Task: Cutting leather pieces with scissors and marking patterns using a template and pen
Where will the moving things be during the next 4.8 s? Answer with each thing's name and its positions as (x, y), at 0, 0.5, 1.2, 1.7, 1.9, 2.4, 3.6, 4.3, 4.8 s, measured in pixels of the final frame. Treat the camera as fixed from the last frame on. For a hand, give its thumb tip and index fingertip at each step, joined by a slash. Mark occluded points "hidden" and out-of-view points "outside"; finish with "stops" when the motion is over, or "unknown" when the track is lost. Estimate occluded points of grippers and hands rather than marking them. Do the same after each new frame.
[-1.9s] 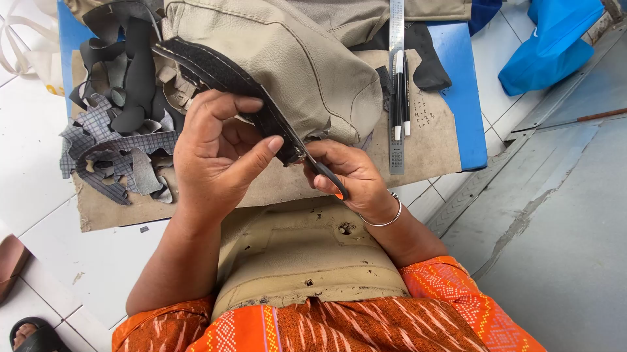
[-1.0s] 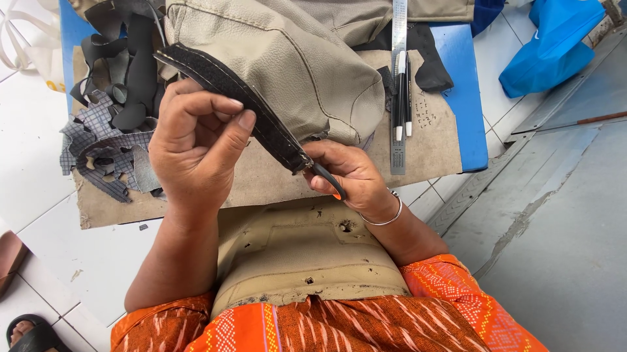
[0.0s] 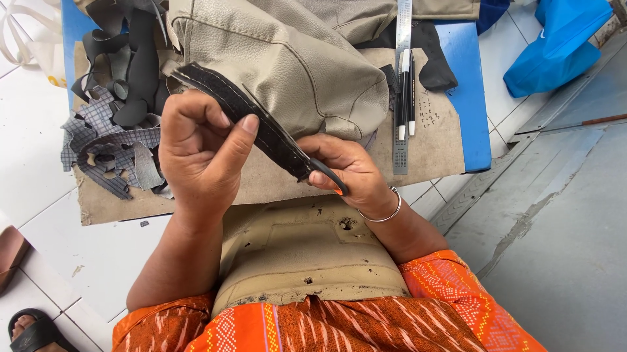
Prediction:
black and orange scissors: (302, 154) (295, 153) (286, 151) (288, 148) (283, 149) (289, 158) (286, 168) (304, 154) (319, 133)
beige leather piece with dark hem: (290, 72) (285, 71) (283, 71) (280, 72) (279, 72) (279, 74) (283, 81) (278, 81) (276, 69)
left hand: (250, 118)/(218, 125) (244, 125)/(211, 120) (232, 114)/(189, 65) (255, 138)/(180, 52) (242, 136)/(167, 49) (225, 134)/(203, 73) (252, 175)/(237, 77) (241, 113)/(180, 66) (238, 133)/(264, 98)
right hand: (313, 176)/(292, 152) (308, 177)/(291, 150) (298, 175)/(284, 153) (300, 171)/(282, 152) (296, 176)/(282, 153) (299, 181)/(283, 159) (304, 191)/(288, 175) (322, 175)/(298, 156) (340, 160)/(315, 140)

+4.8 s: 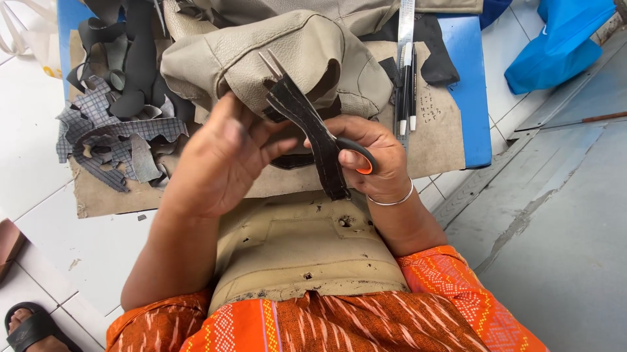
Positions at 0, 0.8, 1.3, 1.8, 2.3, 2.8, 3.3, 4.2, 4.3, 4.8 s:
black and orange scissors: (321, 127) (311, 150) (303, 146) (305, 145) (307, 145) (307, 148) (302, 152) (301, 152) (301, 151) (302, 157)
beige leather piece with dark hem: (279, 61) (278, 65) (278, 69) (280, 71) (280, 70) (281, 73) (287, 90) (286, 88) (286, 88) (291, 77)
left hand: (240, 126)/(266, 91) (262, 125)/(227, 67) (276, 144)/(246, 75) (263, 159)/(259, 123) (251, 138)/(226, 83) (251, 151)/(242, 94) (254, 150)/(247, 98) (253, 149)/(244, 97) (252, 151)/(245, 99) (255, 158)/(243, 86)
right hand: (342, 155)/(317, 135) (335, 185)/(317, 161) (323, 177)/(299, 155) (324, 175)/(307, 153) (329, 179)/(313, 138) (331, 180)/(314, 154) (323, 181)/(308, 158) (323, 181)/(307, 158) (326, 181)/(311, 159) (318, 181)/(304, 155)

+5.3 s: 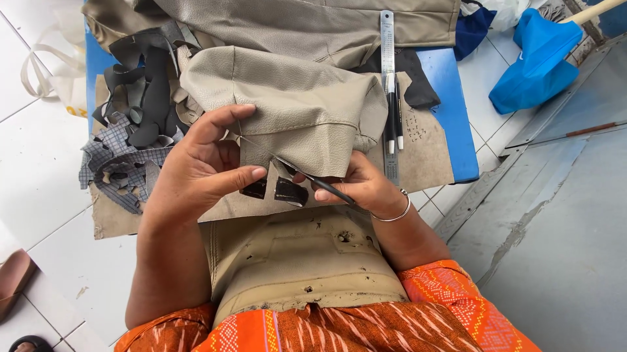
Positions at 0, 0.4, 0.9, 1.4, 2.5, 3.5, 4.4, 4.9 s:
black and orange scissors: (301, 172) (299, 169) (296, 169) (293, 165) (346, 204) (311, 173) (284, 165) (285, 165)
beige leather piece with dark hem: (289, 106) (289, 105) (288, 105) (285, 105) (293, 98) (297, 102) (305, 110) (297, 93)
left hand: (260, 174)/(250, 112) (261, 165)/(249, 109) (256, 168)/(246, 106) (256, 162)/(235, 91) (251, 147)/(245, 102) (249, 146)/(249, 103) (264, 155)/(247, 98) (262, 154)/(247, 95)
right hand: (315, 196)/(300, 174) (316, 193)/(297, 174) (316, 192)/(299, 177) (311, 192)/(294, 170) (365, 219)/(351, 212) (328, 185)/(308, 186) (300, 186)/(286, 175) (299, 183)/(286, 174)

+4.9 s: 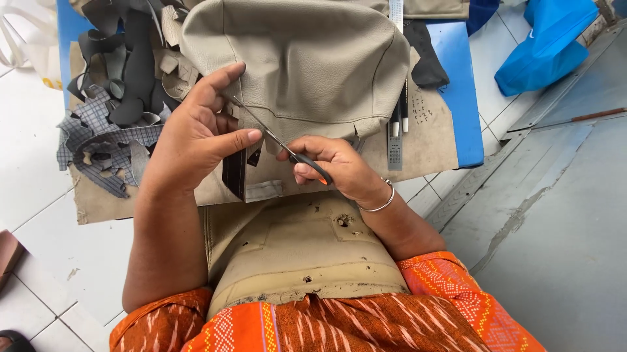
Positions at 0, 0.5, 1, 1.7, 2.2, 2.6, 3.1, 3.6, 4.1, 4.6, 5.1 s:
black and orange scissors: (283, 147) (282, 144) (282, 146) (283, 147) (282, 114) (279, 125) (278, 128) (279, 128) (288, 130) (288, 126) (283, 123)
beige leather piece with dark hem: (298, 66) (297, 69) (297, 71) (300, 68) (294, 39) (294, 50) (295, 56) (295, 57) (294, 55) (294, 55) (298, 65)
left hand: (258, 135)/(242, 68) (260, 135)/(243, 70) (259, 138)/(243, 74) (259, 137)/(243, 72) (260, 103)/(235, 27) (255, 117)/(241, 45) (262, 127)/(247, 48) (209, 76)/(204, 30) (239, 103)/(210, 38) (237, 78)/(233, 75) (235, 88)/(235, 80)
right hand: (298, 167)/(284, 156) (299, 167)/(283, 157) (296, 170)/(282, 158) (296, 168)/(283, 157) (294, 144)/(282, 124) (294, 146)/(281, 138) (293, 154)/(279, 141) (294, 151)/(280, 141) (304, 156)/(287, 145) (305, 155)/(286, 143) (298, 149)/(283, 140)

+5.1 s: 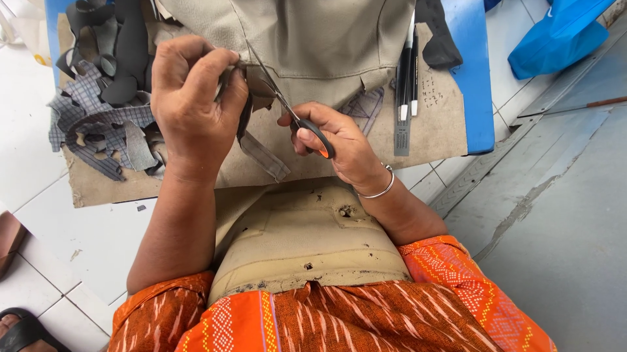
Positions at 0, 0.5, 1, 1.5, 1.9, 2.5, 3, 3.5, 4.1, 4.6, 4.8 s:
beige leather piece with dark hem: (302, 39) (301, 50) (301, 49) (299, 43) (299, 42) (298, 18) stops
left hand: (232, 64)/(232, 54) (238, 84)/(237, 70) (244, 88)/(245, 60) (233, 72)/(227, 57) (237, 70)/(229, 50) (240, 68)/(231, 48) (245, 71)/(231, 54) (248, 72)/(235, 57) (255, 77)/(224, 45) stops
right hand: (301, 132)/(284, 122) (291, 130)/(279, 127) (287, 130)/(278, 127) (290, 130)/(277, 123) (287, 129)/(275, 120) (283, 131)/(274, 119) (284, 125)/(272, 120) (286, 125)/(274, 117) (285, 124)/(271, 114) stops

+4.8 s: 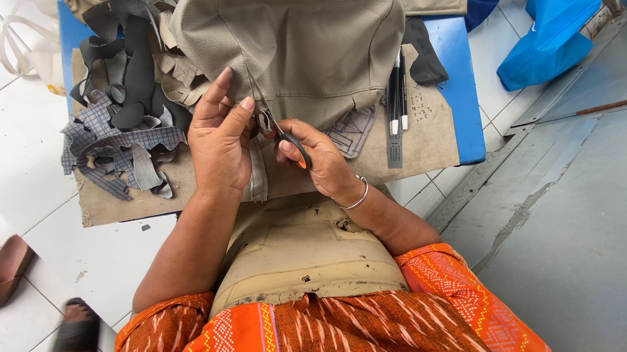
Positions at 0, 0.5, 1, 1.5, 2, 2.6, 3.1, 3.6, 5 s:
black and orange scissors: (271, 119) (273, 122) (272, 123) (290, 114) (274, 124) (281, 118) (286, 115) (274, 125) (276, 126)
left hand: (252, 102)/(226, 75) (239, 94)/(223, 76) (247, 100)/(226, 71) (225, 99)/(194, 57) (239, 97)/(201, 60) (216, 96)/(207, 72) (236, 96)/(205, 70) (245, 96)/(218, 74) (259, 112)/(231, 84)
right hand: (282, 141)/(268, 129) (286, 142)/(267, 136) (283, 150)/(268, 139) (297, 133)/(281, 123) (283, 144)/(268, 139) (294, 138)/(277, 126) (296, 137)/(280, 126) (285, 147)/(268, 130) (284, 147)/(268, 126)

